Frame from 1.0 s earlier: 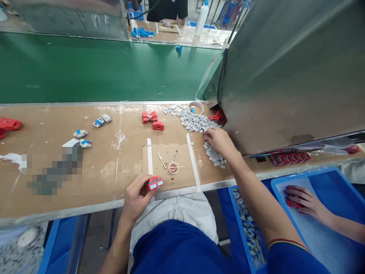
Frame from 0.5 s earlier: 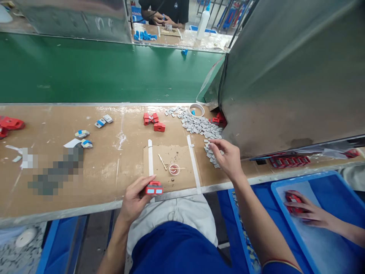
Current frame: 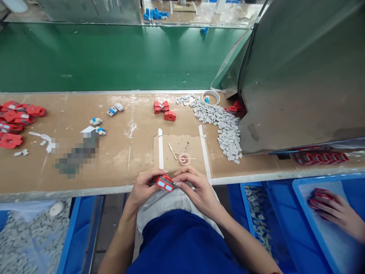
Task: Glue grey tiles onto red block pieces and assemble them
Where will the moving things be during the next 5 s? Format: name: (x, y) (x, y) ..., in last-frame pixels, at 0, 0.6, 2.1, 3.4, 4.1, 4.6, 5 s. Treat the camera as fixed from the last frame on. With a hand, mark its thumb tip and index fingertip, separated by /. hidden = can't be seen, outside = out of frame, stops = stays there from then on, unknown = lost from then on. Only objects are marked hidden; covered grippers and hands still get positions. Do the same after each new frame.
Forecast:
red block piece: (165, 183) (165, 184) (169, 187) (191, 183) (193, 185) (199, 196) (278, 188)
small grey tile: (202, 151) (171, 178) (172, 186) (189, 183) (192, 190) (195, 195) (273, 188)
left hand: (167, 186)/(167, 174) (168, 186)/(170, 174) (168, 186)/(176, 181) (182, 187)/(183, 186) (184, 192)/(188, 178) (193, 201)/(204, 191) (181, 119)/(179, 116)
right hand: (177, 182)/(172, 184) (171, 176)/(171, 181) (171, 184)/(175, 190) (189, 189)/(186, 179) (194, 191)/(190, 180) (199, 194)/(203, 204) (280, 192)/(273, 196)

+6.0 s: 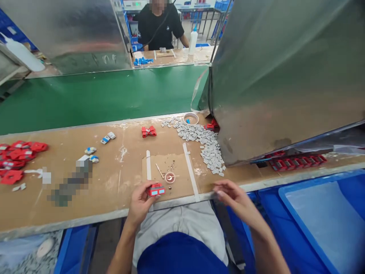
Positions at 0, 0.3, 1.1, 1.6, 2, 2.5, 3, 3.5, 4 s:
red block piece: (156, 190) (158, 191) (160, 192) (161, 194) (161, 194) (162, 194) (160, 194) (160, 193) (161, 199)
thin wooden glue stick: (173, 177) (174, 177) (176, 175) (164, 188) (163, 189) (164, 189) (174, 180) stops
left hand: (160, 191)/(158, 184) (161, 196)/(159, 188) (162, 196)/(161, 190) (162, 196)/(161, 192) (162, 196)/(161, 192) (162, 196)/(162, 192) (161, 195)/(161, 190) (161, 195)/(160, 192) (160, 200)/(161, 186)
right hand: (218, 190)/(214, 185) (177, 177)/(174, 173) (183, 172)/(184, 178) (169, 186)/(170, 192) (168, 188)/(170, 194) (170, 186)/(172, 191) (176, 179)/(173, 172) (202, 145)/(201, 148) (194, 173)/(193, 171)

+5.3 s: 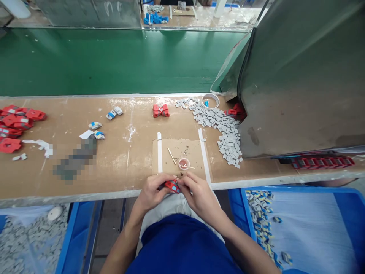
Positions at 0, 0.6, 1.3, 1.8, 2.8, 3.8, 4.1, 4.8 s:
red block piece: (173, 186) (175, 192) (181, 190) (191, 186) (186, 191) hidden hidden (296, 163)
red block piece: (157, 111) (157, 111) (157, 111) (157, 111) (157, 111) (157, 111) (157, 111) (150, 126)
small grey tile: (177, 181) (178, 189) (185, 187) (190, 185) (184, 190) hidden hidden hidden
left hand: (174, 187)/(176, 181) (176, 191)/(182, 187) (177, 191)/(180, 188) (182, 189)/(185, 188) (186, 199)/(188, 180) unknown
right hand: (179, 182)/(181, 193) (177, 189)/(182, 193) (185, 192)/(181, 180) (189, 192)/(188, 179) (191, 193)/(187, 189) (298, 170)/(291, 171) (295, 159)/(295, 160) (241, 177)/(238, 172)

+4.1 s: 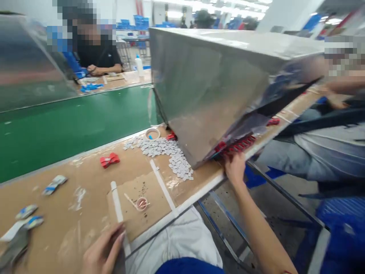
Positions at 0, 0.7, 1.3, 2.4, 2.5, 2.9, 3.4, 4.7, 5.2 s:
red block piece: (106, 161) (98, 184) (108, 240) (132, 231) (133, 232) (134, 231) (133, 232) (132, 232) (131, 239)
thin wooden glue stick: (145, 204) (145, 204) (142, 207) (135, 222) (134, 223) (135, 224) (132, 227) (147, 206) (147, 206)
right hand: (225, 155)/(227, 155) (193, 191)/(194, 186) (146, 205)/(142, 210) (142, 215)/(148, 220) (140, 218)/(145, 224) (139, 220)/(144, 226) (138, 220)/(144, 226) (166, 175)/(166, 178) (169, 184)/(165, 184)

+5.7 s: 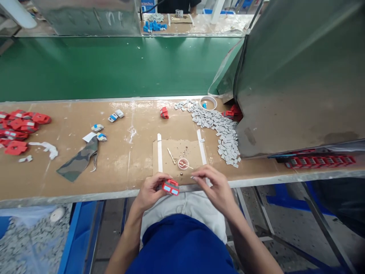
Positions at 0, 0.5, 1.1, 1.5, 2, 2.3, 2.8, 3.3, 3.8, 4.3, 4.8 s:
red block piece: (171, 187) (168, 189) (168, 187) (170, 188) (177, 186) (176, 188) (176, 191) (201, 205) hidden hidden outside
small grey tile: (192, 177) (175, 183) (173, 182) (175, 185) (176, 187) (177, 190) (182, 191) (187, 191) (201, 237) (196, 230) (191, 224)
left hand: (172, 191)/(172, 180) (172, 191)/(173, 180) (173, 189)/(174, 181) (174, 190)/(176, 184) (174, 190)/(179, 184) (175, 192)/(181, 186) (172, 190)/(180, 190) (180, 201)/(182, 194) (193, 244)/(192, 243) (186, 259)/(183, 241) (191, 227)/(197, 213)
right hand: (195, 175)/(192, 176) (176, 182)/(176, 186) (177, 180)/(179, 189) (178, 185)/(180, 195) (180, 186)/(177, 189) (176, 189)/(180, 194) (174, 192)/(180, 194) (186, 201)/(183, 188) (199, 248)/(195, 234) (194, 269)/(187, 239) (200, 227)/(200, 232)

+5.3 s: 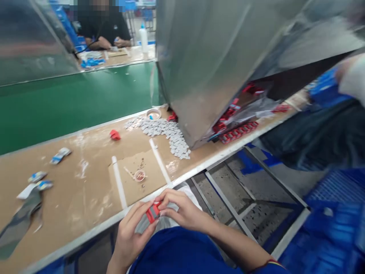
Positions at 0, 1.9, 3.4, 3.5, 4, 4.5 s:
red block piece: (153, 213) (228, 138) (203, 141) stops
red block piece: (115, 135) (115, 135) (114, 192) (119, 195) (121, 196) (133, 196)
thin wooden glue stick: (144, 177) (144, 177) (143, 175) (143, 175) (148, 174) (131, 189)
left hand: (155, 217)/(158, 203) (123, 183)/(124, 181) (110, 192)/(113, 184) (108, 194)/(117, 189) (116, 199)/(127, 192) (134, 196)/(134, 189)
right hand: (160, 214)/(162, 215) (223, 141)/(231, 141) (143, 173)/(141, 176) (142, 173)/(143, 177) (150, 170)/(154, 174) (134, 186)/(135, 189)

